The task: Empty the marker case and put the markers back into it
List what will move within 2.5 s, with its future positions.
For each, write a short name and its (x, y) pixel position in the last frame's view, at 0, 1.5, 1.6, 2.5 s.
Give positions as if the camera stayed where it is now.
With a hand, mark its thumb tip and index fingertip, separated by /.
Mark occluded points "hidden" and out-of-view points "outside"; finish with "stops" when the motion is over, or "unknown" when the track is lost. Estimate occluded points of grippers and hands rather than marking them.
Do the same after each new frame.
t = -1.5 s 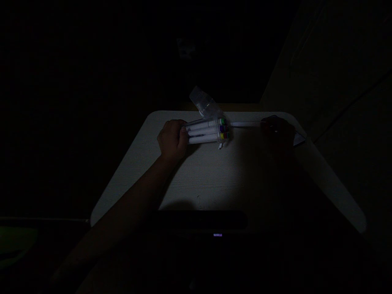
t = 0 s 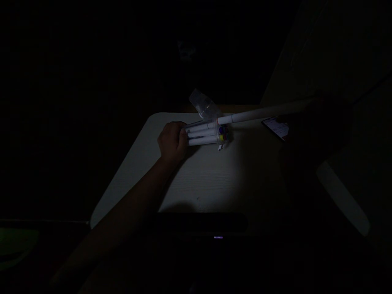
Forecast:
clear plastic marker case: (205, 132) (204, 131) (204, 130) (192, 121)
left hand: (185, 130)/(188, 128) (184, 129)/(187, 126) (182, 129)/(185, 126) (169, 117)/(184, 125)

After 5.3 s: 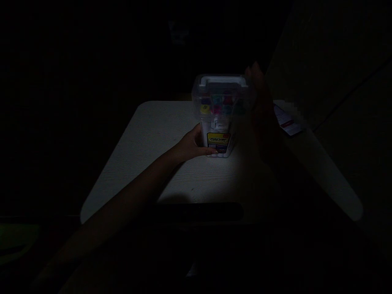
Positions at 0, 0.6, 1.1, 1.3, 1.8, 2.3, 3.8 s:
right hand: (233, 108)/(241, 61) (225, 127)/(214, 97) (219, 132)/(213, 110) (221, 130)/(215, 110) (220, 133)/(213, 113) (224, 127)/(216, 112) (227, 111)/(224, 96)

